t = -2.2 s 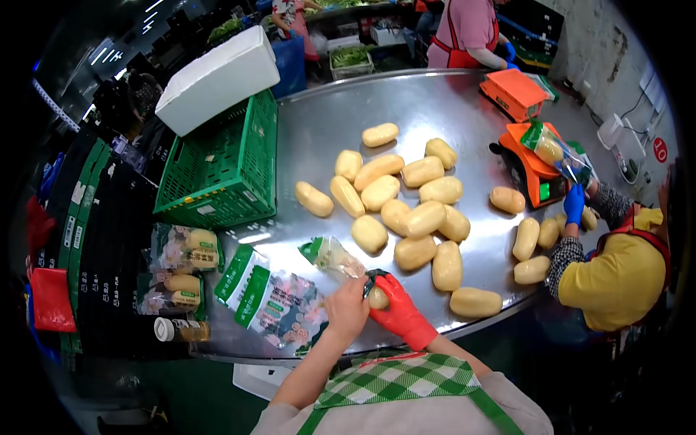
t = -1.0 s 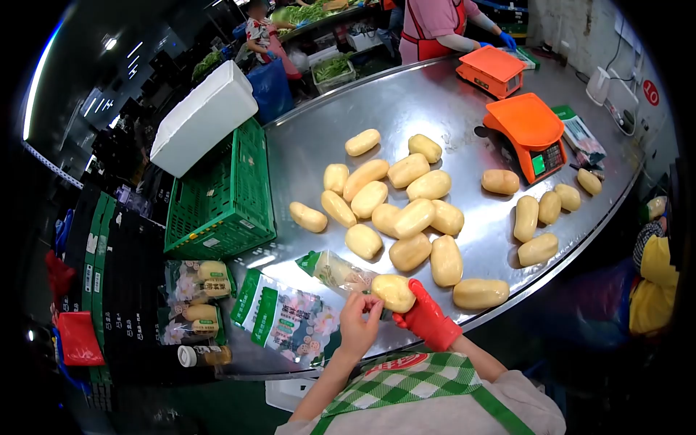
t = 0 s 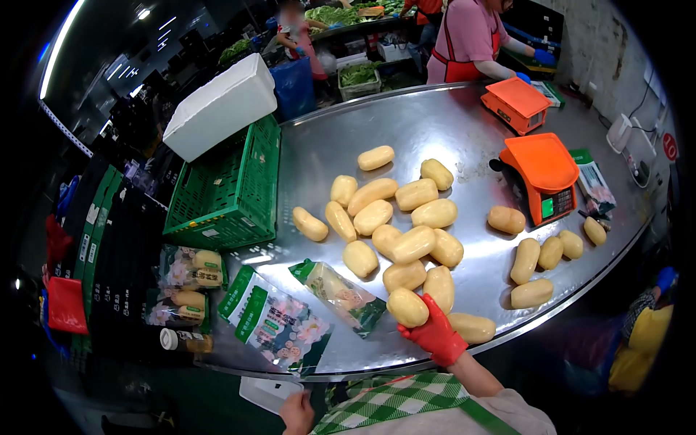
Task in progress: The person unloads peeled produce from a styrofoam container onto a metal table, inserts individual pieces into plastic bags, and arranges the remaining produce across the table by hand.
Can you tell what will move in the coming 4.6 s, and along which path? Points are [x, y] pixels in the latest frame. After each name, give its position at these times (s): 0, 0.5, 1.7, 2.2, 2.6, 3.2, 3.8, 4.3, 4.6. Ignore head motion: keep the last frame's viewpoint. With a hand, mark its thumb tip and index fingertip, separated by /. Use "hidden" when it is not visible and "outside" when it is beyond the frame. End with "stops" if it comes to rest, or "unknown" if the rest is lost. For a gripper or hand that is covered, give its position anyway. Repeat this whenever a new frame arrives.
green printed plastic bag: [338, 295] [336, 291] [331, 289] [330, 290] [332, 291] [323, 293] [316, 293] [317, 300] [307, 303]
peeled potato: [408, 307] [388, 342] [371, 331] [371, 326] [370, 325] [343, 305] [334, 299] [325, 293] [315, 293]
left hand: [310, 403]/[306, 399] [361, 332]/[354, 312] [361, 326]/[358, 313] [356, 323]/[354, 308] [359, 323]/[357, 312] [353, 324]/[353, 314] [348, 321]/[349, 312] [345, 325]/[347, 317] [344, 330]/[346, 322]
right hand: [404, 317]/[403, 300] [395, 336]/[383, 339] [362, 340]/[369, 318] [365, 332]/[378, 317] [365, 325]/[367, 320] [345, 315]/[345, 296] [343, 314]/[339, 298] [340, 321]/[333, 308] [329, 323]/[322, 311]

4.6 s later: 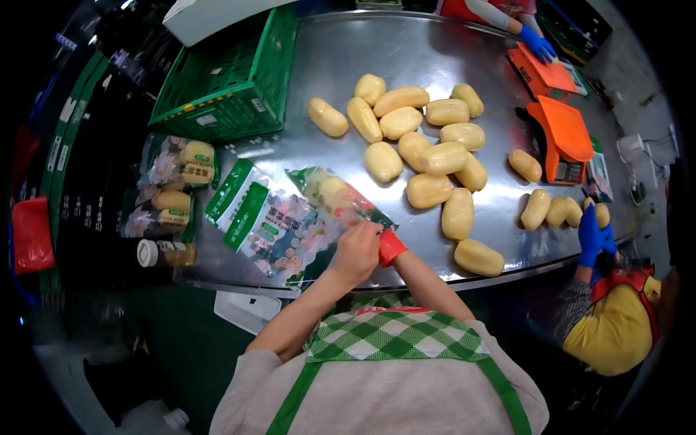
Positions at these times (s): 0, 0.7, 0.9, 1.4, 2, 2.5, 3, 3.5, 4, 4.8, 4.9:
green printed plastic bag: [339, 200] [328, 204] [321, 198] [347, 173] [313, 161] [324, 153] [325, 158] [300, 195] [179, 213] [172, 200] [171, 200]
peeled potato: [336, 192] [320, 199] [316, 193] hidden hidden hidden hidden hidden hidden hidden hidden
left hand: [375, 237]/[379, 228] [369, 234]/[373, 230] [359, 222]/[364, 216] [307, 142]/[309, 131] [235, 173]/[212, 145] [263, 201]/[263, 204] [285, 218]/[269, 182] [296, 210]/[275, 180] [162, 215]/[160, 218] [172, 210]/[158, 219] [192, 220]/[170, 229]
right hand: [348, 230]/[341, 214] [344, 224]/[336, 212] [340, 219]/[332, 208] [380, 227]/[418, 146] [330, 123]/[323, 123] [368, 99]/[353, 104] [348, 103]/[333, 110] [299, 141]/[289, 147] [275, 204]/[276, 176] [296, 232]/[304, 198] [293, 233]/[303, 206]

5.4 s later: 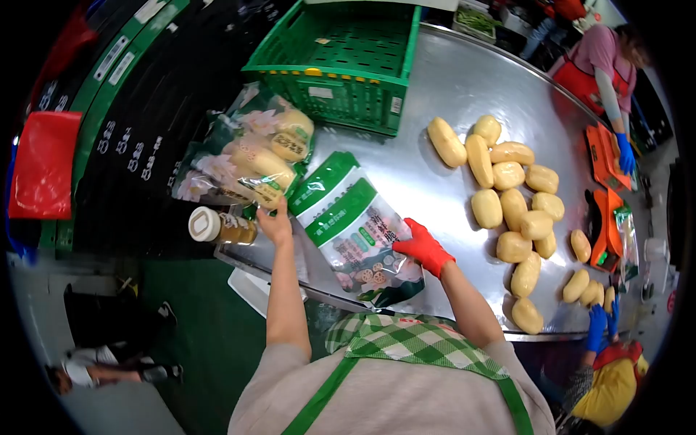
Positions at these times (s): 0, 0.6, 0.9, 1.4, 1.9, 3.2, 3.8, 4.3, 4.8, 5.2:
green printed plastic bag: [364, 243] [391, 254] [390, 250] [397, 258] [397, 258] [395, 247] [393, 236] [402, 217] [442, 224] [442, 231]
green printed plastic bag: [326, 187] [344, 203] [341, 202] [355, 233] stops
oblong peeled potato: [446, 142] [446, 142] [446, 142] [446, 142] [447, 145] [495, 302] [472, 304] [453, 289] [455, 281] [465, 267]
left hand: [283, 197]/[265, 201] [279, 196]/[263, 201] [278, 211]/[257, 207] [440, 167]/[424, 157] [453, 141]/[423, 127] [422, 300]/[424, 289] [421, 280]/[422, 271] [438, 268]/[446, 257] [467, 279]/[481, 264] [450, 301]/[468, 280]
right hand: [394, 247]/[403, 223] [419, 258]/[416, 234] [421, 254]/[425, 240] [472, 275]/[477, 256] [484, 257]/[484, 243] [494, 318]/[511, 293] [497, 311]/[472, 301] [454, 307]/[470, 278] [447, 296]/[466, 273] [475, 282]/[462, 280]

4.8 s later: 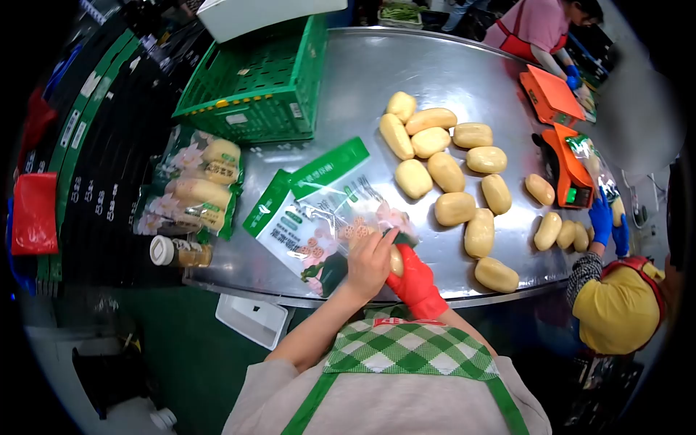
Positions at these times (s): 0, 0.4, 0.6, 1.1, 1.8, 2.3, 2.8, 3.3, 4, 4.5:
green printed plastic bag: [350, 201] [358, 209] [373, 180] [388, 204] [378, 212] [375, 209] [376, 220] [377, 219] [385, 204] [381, 194]
oblong peeled potato: [386, 253] [396, 238] [400, 235] [391, 210] [370, 199] [376, 198] stops
long peeled potato: [396, 136] [396, 136] [396, 136] [396, 136] [396, 136] [396, 136] [396, 136] [406, 140] [440, 259] [419, 243]
left hand: [388, 247]/[396, 228] [385, 274]/[392, 248] [370, 256]/[345, 229] [401, 271]/[413, 253] [408, 269]/[418, 257] [395, 257]/[404, 242] [395, 269]/[400, 253] [394, 266]/[400, 250] [420, 237]/[425, 223] [411, 216]/[414, 200]
right hand: [379, 270]/[397, 243] [409, 250]/[397, 252] [415, 245]/[397, 248] [388, 227]/[390, 211] [367, 225]/[372, 201] [387, 250]/[384, 237] [389, 132]/[401, 118] [398, 134]/[411, 115] [474, 256]/[458, 260] [442, 252]/[434, 251]

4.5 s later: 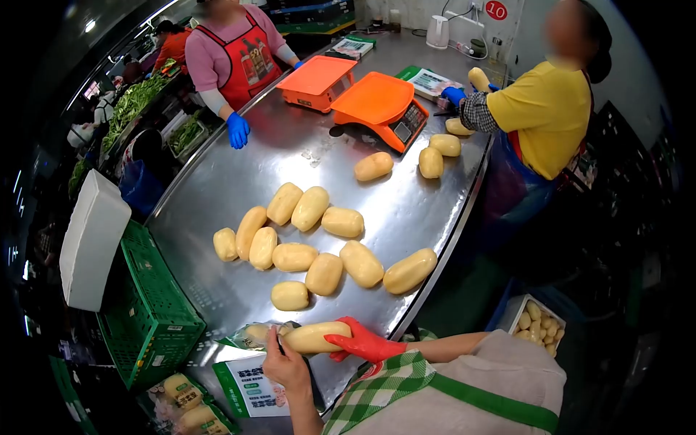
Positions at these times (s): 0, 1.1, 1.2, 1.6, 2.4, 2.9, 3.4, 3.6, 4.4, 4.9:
green printed plastic bag: [259, 338] [262, 342] [260, 342] [262, 341] [187, 386] [199, 430] stops
long peeled potato: [316, 337] [272, 341] [271, 340] [257, 340] [190, 383] hidden hidden hidden hidden hidden
round peeled potato: [289, 296] [289, 296] [289, 296] [289, 296] [289, 296] [289, 296] [286, 292] [289, 273] [253, 185] [239, 164]
stubby peeled potato: [324, 274] [324, 274] [324, 274] [324, 274] [324, 274] [324, 274] [324, 274] [323, 266] [278, 168] [250, 137]
oblong peeled potato: [361, 264] [361, 264] [361, 264] [361, 264] [361, 264] [361, 264] [361, 264] [354, 259] [308, 170] [280, 141]
large peeled potato: [410, 271] [410, 271] [410, 271] [410, 271] [410, 271] [410, 271] [402, 267] [386, 264] [320, 184] [289, 154]
oval peeled potato: [295, 257] [295, 257] [295, 257] [295, 257] [295, 257] [295, 257] [295, 257] [293, 244] [259, 162] [236, 143]
peeled potato: [343, 222] [343, 222] [343, 222] [343, 222] [343, 222] [343, 222] [343, 222] [343, 222] [317, 144] [315, 131]
oval peeled potato: [310, 208] [310, 208] [310, 208] [310, 208] [310, 208] [310, 208] [310, 208] [310, 208] [291, 140] [280, 115]
peeled potato: [285, 203] [285, 203] [285, 203] [285, 203] [285, 203] [285, 203] [285, 203] [285, 203] [260, 143] [258, 127]
left hand: [282, 339]/[274, 327] [298, 345]/[295, 336] [294, 345]/[293, 336] [294, 346]/[295, 338] [156, 395]/[153, 391] [182, 411]/[169, 422] [344, 300]/[294, 282] [345, 284]/[300, 265] [289, 185]/[262, 173] [253, 198]/[226, 181]
right hand: [327, 336]/[331, 330] [301, 350]/[301, 337] [301, 349]/[301, 335] [283, 343]/[269, 328] [301, 350]/[297, 346] [382, 310]/[377, 271] [391, 297]/[389, 257] [379, 294]/[372, 260] [315, 211]/[306, 177] [280, 176]/[277, 146]

